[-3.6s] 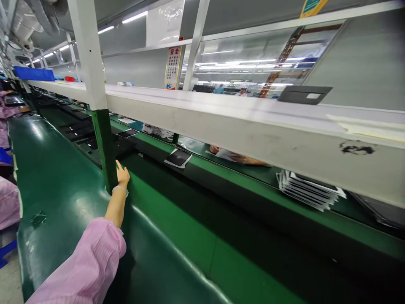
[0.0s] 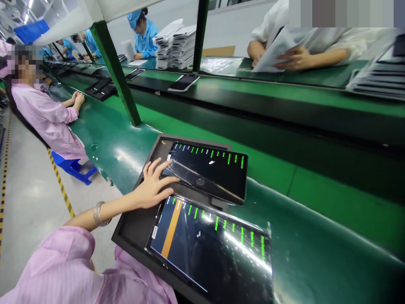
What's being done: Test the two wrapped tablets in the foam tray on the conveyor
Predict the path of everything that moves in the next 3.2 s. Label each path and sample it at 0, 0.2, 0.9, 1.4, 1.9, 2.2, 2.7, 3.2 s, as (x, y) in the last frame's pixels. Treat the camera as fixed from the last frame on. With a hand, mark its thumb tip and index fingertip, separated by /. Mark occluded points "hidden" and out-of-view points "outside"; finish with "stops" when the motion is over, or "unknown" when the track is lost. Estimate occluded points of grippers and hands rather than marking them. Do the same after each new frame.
black foam tray: (180, 207) (180, 207) (179, 203) (175, 197) (176, 196) (176, 198) (181, 203) (181, 203)
plastic-wrapped tablet: (212, 252) (212, 252) (212, 252) (212, 252) (220, 260) (225, 263) (217, 258) (216, 255)
left hand: (172, 189)/(178, 182) (177, 161)/(181, 157) (156, 154)/(166, 141) (160, 149)/(166, 143) (153, 196)/(155, 188) (158, 199)/(159, 192) (161, 188)/(161, 188) (160, 186)/(162, 185)

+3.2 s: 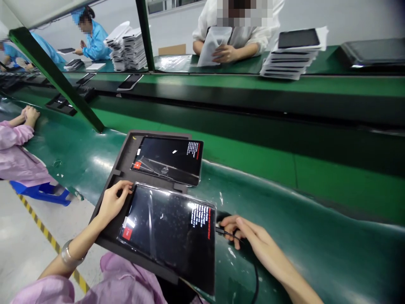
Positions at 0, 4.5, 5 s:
plastic-wrapped tablet: (170, 231) (161, 247) (161, 247)
left hand: (129, 186)/(131, 184) (156, 143)/(159, 142) (149, 141)/(154, 139)

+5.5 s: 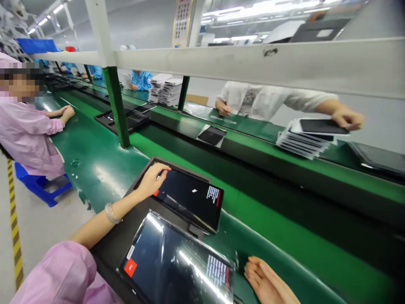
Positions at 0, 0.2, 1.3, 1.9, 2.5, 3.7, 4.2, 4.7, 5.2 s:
black foam tray: (158, 226) (158, 226) (163, 244) (163, 244) (170, 240) stops
plastic-wrapped tablet: (188, 196) (188, 196) (188, 196) (188, 196) (188, 196) (189, 212) (188, 211) (195, 212) (195, 212)
black charging cable: (239, 300) (239, 300) (239, 300) outside outside outside outside stops
left hand: (165, 171)/(169, 170) (155, 170)/(155, 161) (155, 177)/(155, 167) (157, 178)/(157, 167) (166, 186)/(167, 173) (168, 186)/(165, 177) (167, 186)/(164, 181) outside outside

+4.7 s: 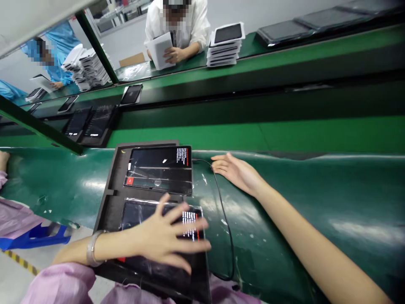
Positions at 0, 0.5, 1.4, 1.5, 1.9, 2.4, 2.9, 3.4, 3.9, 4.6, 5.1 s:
black foam tray: (142, 204) (142, 204) (142, 204) (142, 204) (142, 204) (142, 204) (142, 204) (142, 204) (140, 202) (140, 222) (143, 226)
left hand: (187, 258)/(198, 230) (185, 288)/(179, 259) (184, 266)/(182, 246) (184, 266)/(181, 248) (146, 225)/(151, 222) (113, 234)/(117, 222) (119, 240)/(127, 228) outside/(193, 284) (103, 218)/(96, 203) (96, 240)/(92, 223) (108, 242)/(111, 225)
right hand: (226, 152)/(213, 158) (243, 162)/(232, 166) (242, 164)/(232, 168) (241, 164)/(232, 168) (239, 166)/(231, 169) (237, 168)/(230, 169) (237, 168)/(229, 168) (236, 170)/(229, 170) (235, 172)/(228, 171) outside (225, 296)/(205, 294)

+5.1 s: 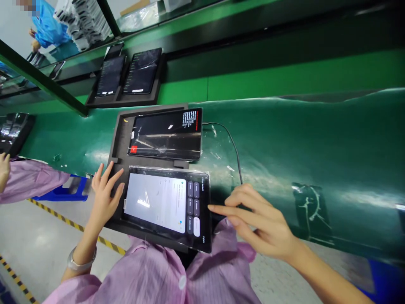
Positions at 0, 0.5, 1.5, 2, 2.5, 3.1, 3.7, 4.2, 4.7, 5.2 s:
left hand: (120, 184)/(123, 171) (170, 241)/(182, 213) (179, 146)/(187, 140) (183, 148)/(192, 140) (191, 124)/(195, 117) (155, 120)/(160, 110) (127, 125)/(130, 117) (134, 129)/(139, 123) (127, 144)/(127, 131) (143, 183)/(154, 166)
right hand: (230, 212)/(211, 208) (243, 154)/(228, 156) (254, 111)/(242, 121) (253, 112)/(240, 123) (252, 112)/(239, 124) (251, 114)/(239, 125) (246, 119)/(238, 128) stops

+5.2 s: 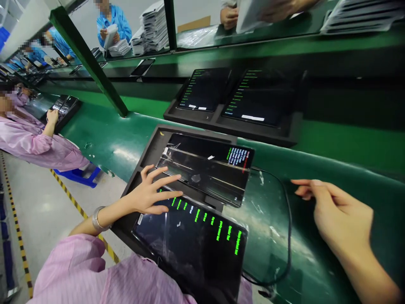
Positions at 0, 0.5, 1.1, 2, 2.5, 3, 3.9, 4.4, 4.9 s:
left hand: (168, 211)/(182, 194) (153, 192)/(162, 182) (157, 194)/(168, 184) (155, 201)/(152, 178) (175, 155)/(179, 145) (167, 150)/(169, 140) (164, 152)/(166, 144) (161, 148)/(165, 139) (166, 157)/(171, 147)

